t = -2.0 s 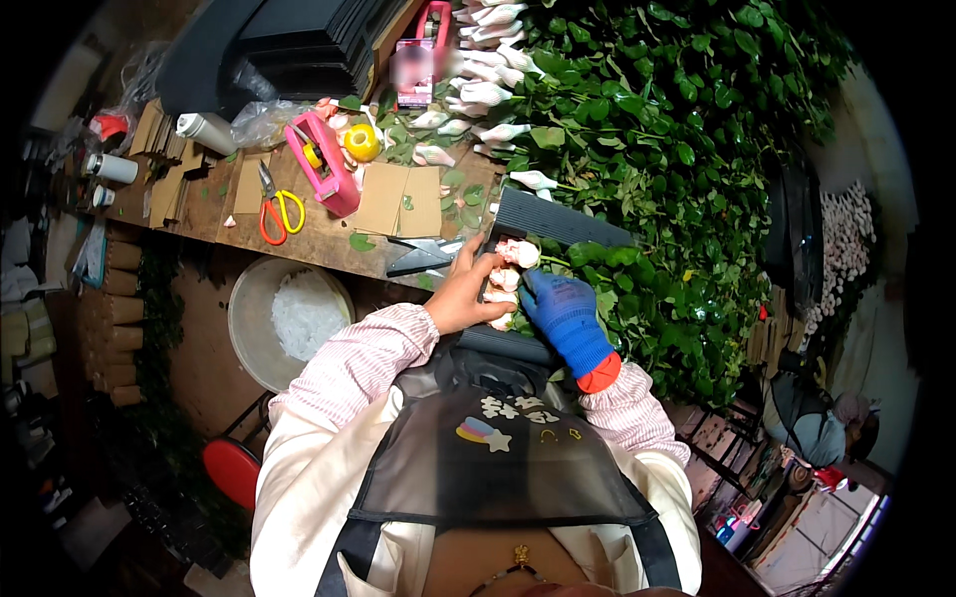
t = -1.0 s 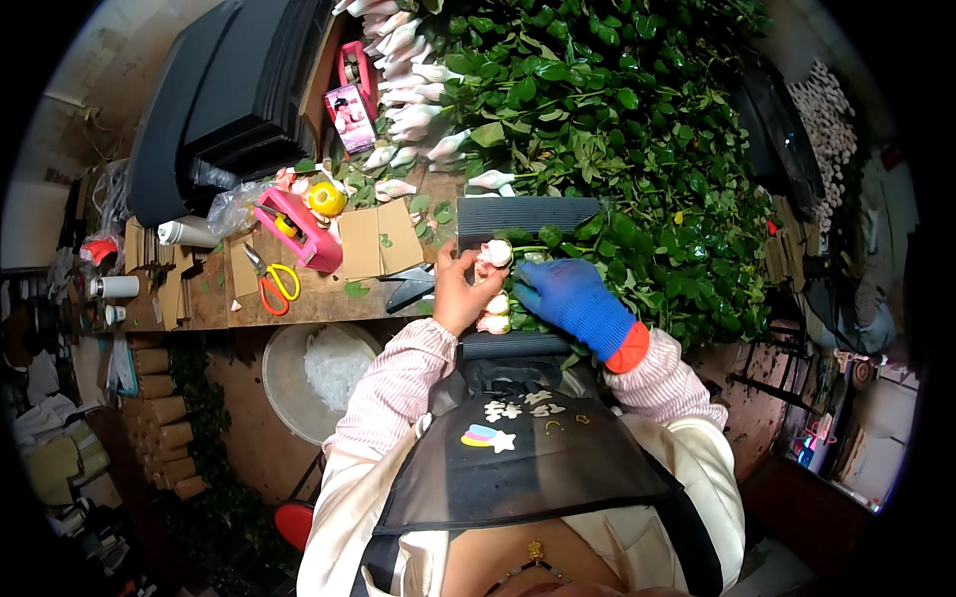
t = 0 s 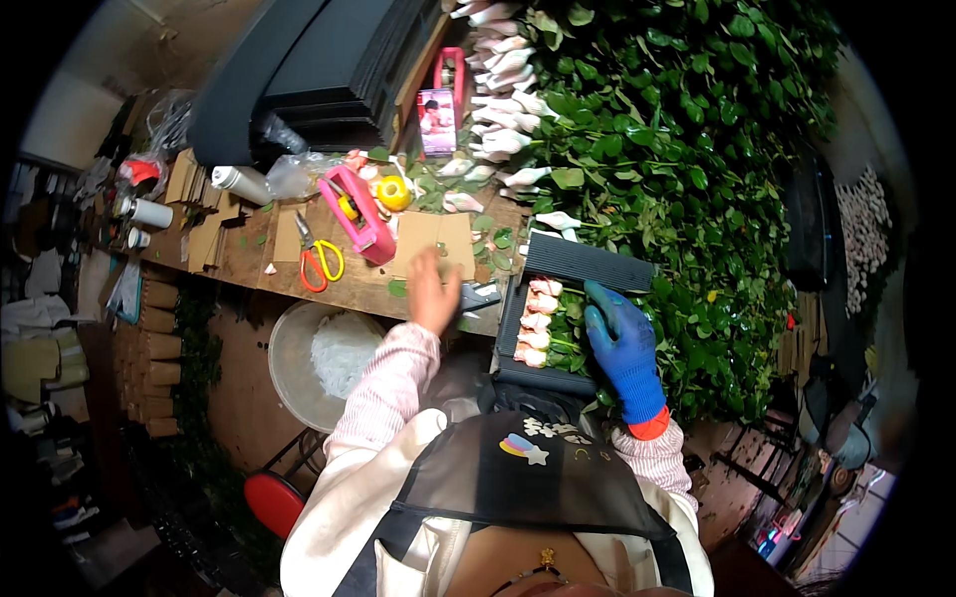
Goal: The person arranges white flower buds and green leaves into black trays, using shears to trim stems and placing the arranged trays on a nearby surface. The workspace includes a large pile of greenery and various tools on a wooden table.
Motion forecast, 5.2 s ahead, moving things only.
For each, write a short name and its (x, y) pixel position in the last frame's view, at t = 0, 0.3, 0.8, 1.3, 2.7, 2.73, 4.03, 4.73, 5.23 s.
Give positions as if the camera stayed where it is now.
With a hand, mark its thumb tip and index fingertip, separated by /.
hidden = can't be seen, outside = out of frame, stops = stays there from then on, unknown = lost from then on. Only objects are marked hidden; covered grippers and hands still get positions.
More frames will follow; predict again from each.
brown cardboard divider: (415, 240) (421, 241) (551, 304) (550, 324) (546, 294) (548, 295) hidden hidden hidden
black plier stapler: (476, 300) (476, 300) (476, 300) (476, 300) (476, 300) (476, 300) (489, 329) (464, 362) (476, 350)
left hand: (464, 274)/(444, 252) (434, 266)/(399, 234) (531, 343)/(507, 277) (540, 356)/(561, 286) (553, 343)/(567, 320) (553, 343)/(567, 320) (463, 356)/(478, 322) (462, 352)/(461, 339) (476, 332)/(471, 327)
right hand: (588, 314)/(590, 285) (565, 320)/(565, 291) (576, 316)/(567, 312) (573, 336)/(580, 337) (582, 275)/(583, 238) (582, 286)/(581, 252) (580, 348)/(564, 315) stops

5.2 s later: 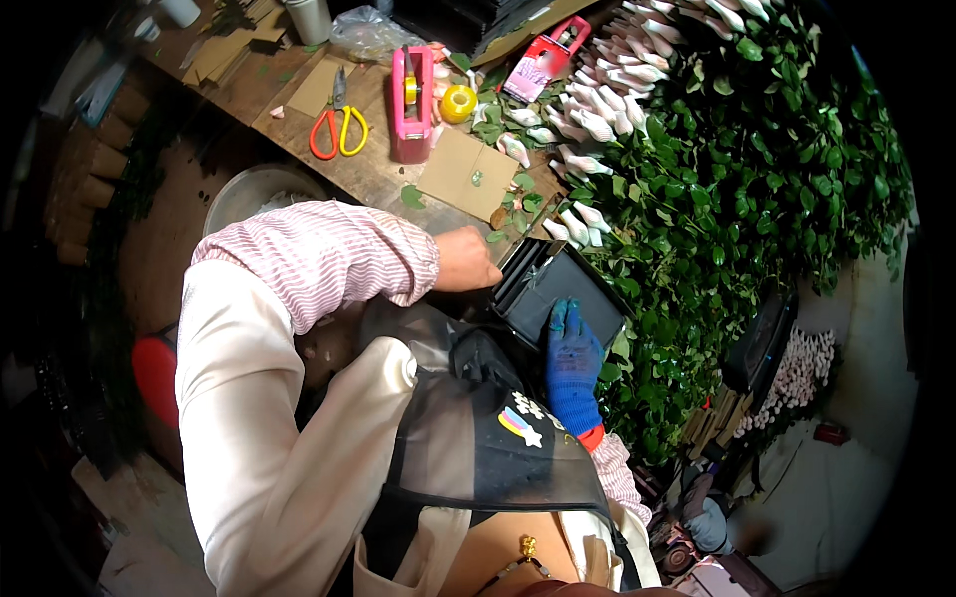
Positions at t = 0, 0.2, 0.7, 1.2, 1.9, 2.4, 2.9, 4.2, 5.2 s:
rose bouquet in black corrugated wrap: (559, 298) (555, 301) (562, 307) (589, 319) (563, 311) stops
black plier stapler: (478, 296) (481, 257) (510, 232) (547, 320) (595, 371) (565, 366) (540, 258) (505, 226) (505, 226)
left hand: (473, 276)/(471, 270) (484, 231)/(491, 227) (501, 209)/(509, 204) (541, 371)/(579, 311) (544, 349)/(587, 314) (546, 349)/(588, 319) (534, 301)/(544, 259) (383, 173)/(373, 159) (411, 175)/(401, 181)
right hand: (564, 338)/(563, 301) (562, 339)/(562, 301) (551, 338)/(558, 307) (531, 358)/(590, 308) (578, 394)/(601, 373) (552, 388)/(578, 372) (572, 338)/(595, 306) (624, 350)/(642, 335) (612, 345)/(630, 322)

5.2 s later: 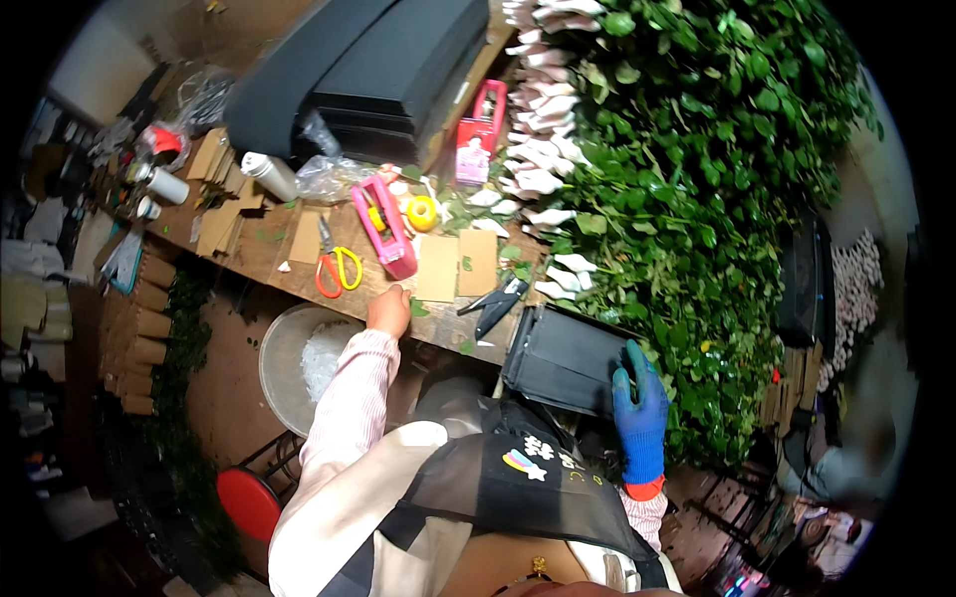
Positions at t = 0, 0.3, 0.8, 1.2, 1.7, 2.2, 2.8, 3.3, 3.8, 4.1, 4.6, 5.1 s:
rose bouquet in black corrugated wrap: (571, 361) (581, 362) (578, 363) (578, 359) (578, 359) (578, 359) (592, 372) (552, 355) (571, 354) (578, 352) (587, 363) (601, 387)
left hand: (412, 287)/(407, 293) (558, 355)/(539, 359) (516, 386)/(483, 385) (396, 238)/(384, 243) (435, 319)/(438, 324) (398, 265)/(397, 277) (626, 335)/(623, 328) (628, 327)/(644, 308) (545, 295)/(541, 274) (494, 279)/(494, 270) (509, 307)/(521, 322) (533, 301)/(564, 326)
right hand: (624, 377)/(636, 348) (619, 375)/(629, 344) (585, 356)/(589, 330) (520, 369)/(514, 355) (436, 317)/(433, 312) (436, 344)/(444, 339) (627, 433)/(600, 429) (571, 385)/(566, 384) (550, 420)/(550, 397) (479, 391)/(496, 364) (507, 377)/(517, 369) (629, 454)/(660, 450)

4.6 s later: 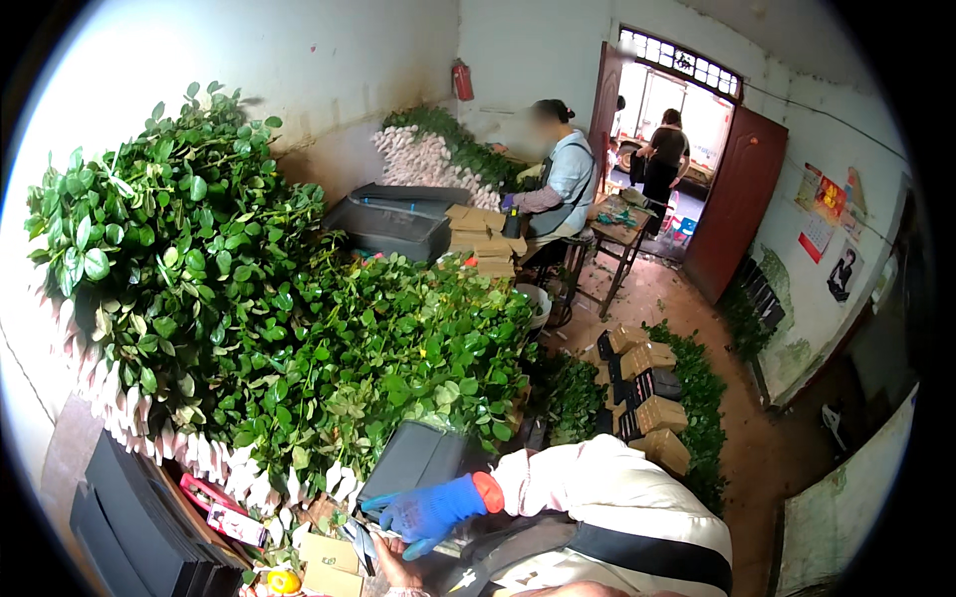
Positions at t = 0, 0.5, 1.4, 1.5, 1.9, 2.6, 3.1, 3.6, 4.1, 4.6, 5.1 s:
rose bouquet in black corrugated wrap: (418, 478) (431, 474) (710, 362) (712, 367) (710, 381) (670, 394) (665, 395) (661, 397) (665, 406) (665, 420) (665, 420)
left hand: (367, 537)/(384, 527) (348, 526)/(371, 504) (690, 360)/(692, 329) (686, 353)/(691, 328) (672, 348)/(678, 338) (624, 358)/(640, 350) (664, 414)/(656, 380) (650, 406)/(643, 384) (654, 414)/(648, 403) (604, 390)/(614, 371) (609, 390)/(621, 376)
right hand: (411, 553)/(408, 543) (479, 455)/(478, 425) (746, 351)/(727, 335) (748, 359)/(732, 341) (732, 377)/(715, 368) (704, 387)/(684, 381) (689, 397)/(669, 391) (686, 414)/(676, 402) (690, 409)/(674, 407) (701, 409)/(681, 395) (686, 427)/(673, 410)

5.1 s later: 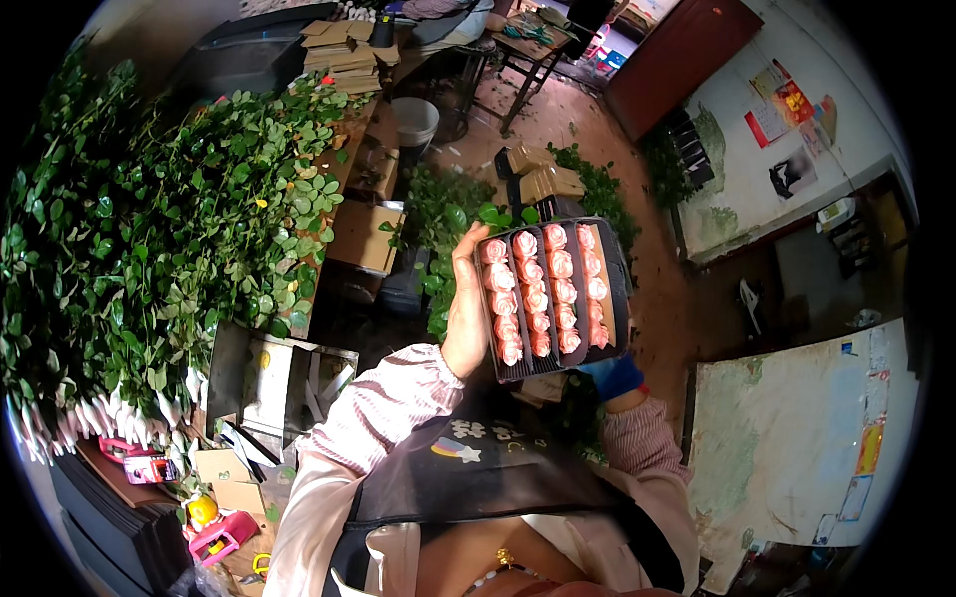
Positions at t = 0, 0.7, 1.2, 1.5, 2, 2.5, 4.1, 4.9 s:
rose bouquet in black corrugated wrap: (551, 297) (726, 339) (635, 291) (580, 286) (583, 279) hidden hidden hidden
black corrugated wrapping sheet: hidden hidden hidden hidden hidden outside (93, 420) (266, 403)
left hand: (455, 258)/(486, 227) (411, 306)/(417, 305) (446, 378)/(443, 374) (428, 384)/(423, 381) (430, 385)/(417, 377) (223, 552)/(207, 564) (199, 467)/(218, 445) (299, 384)/(258, 371)
right hand: (584, 302)/(568, 273) (739, 327)/(724, 324) (658, 303)/(652, 303) (583, 302)/(582, 305) (508, 315)/(505, 310) (262, 409)/(247, 403) (111, 201)/(85, 170) (218, 358)/(209, 361)

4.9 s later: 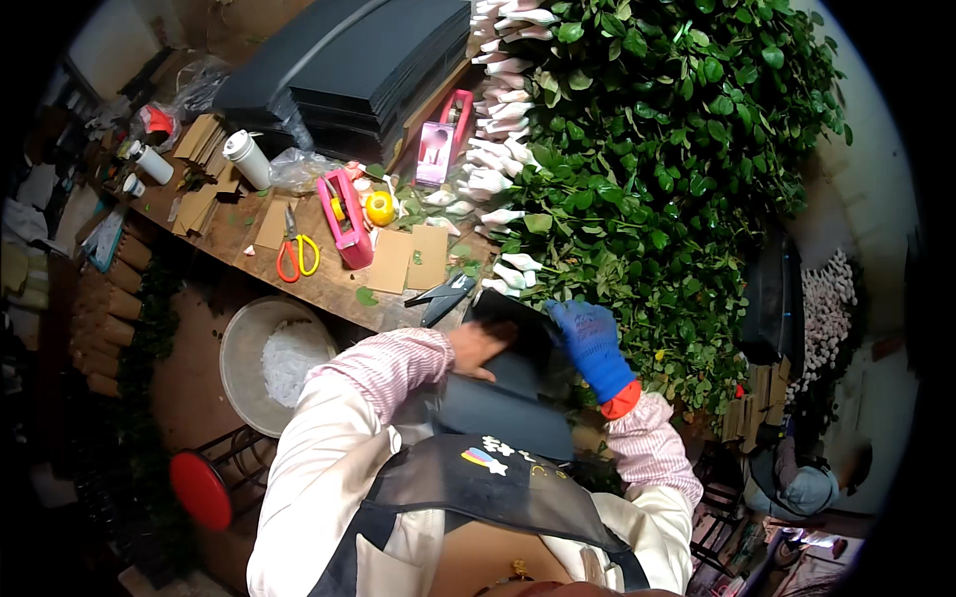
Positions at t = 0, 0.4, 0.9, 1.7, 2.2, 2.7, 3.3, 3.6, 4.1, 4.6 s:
black corrugated wrapping sheet: (505, 373) (505, 365) (515, 344) stops
brown cardboard divider: (390, 261) (390, 261) (390, 261) (439, 338) (481, 347) (482, 355) (494, 345) stops
leafy rose stem with white bud: hidden hidden hidden hidden hidden hidden hidden hidden (593, 226) (570, 368)
left hand: (495, 376)/(516, 335) (489, 377)/(511, 331) (491, 359)/(514, 329) (496, 371)/(515, 349) (442, 359)/(459, 322) (467, 365)/(472, 351) (464, 370)/(487, 360) (462, 373)/(485, 363) (460, 377)/(483, 363) (469, 370)/(482, 329)
right hand: (552, 322)/(551, 309) (533, 332)/(540, 304) (465, 399)/(457, 365) (451, 340)/(452, 318) (489, 354)/(492, 360) (482, 356)/(495, 348) (627, 287)/(641, 273) (581, 337)/(580, 329) (634, 254)/(633, 236) (659, 379)/(655, 357)

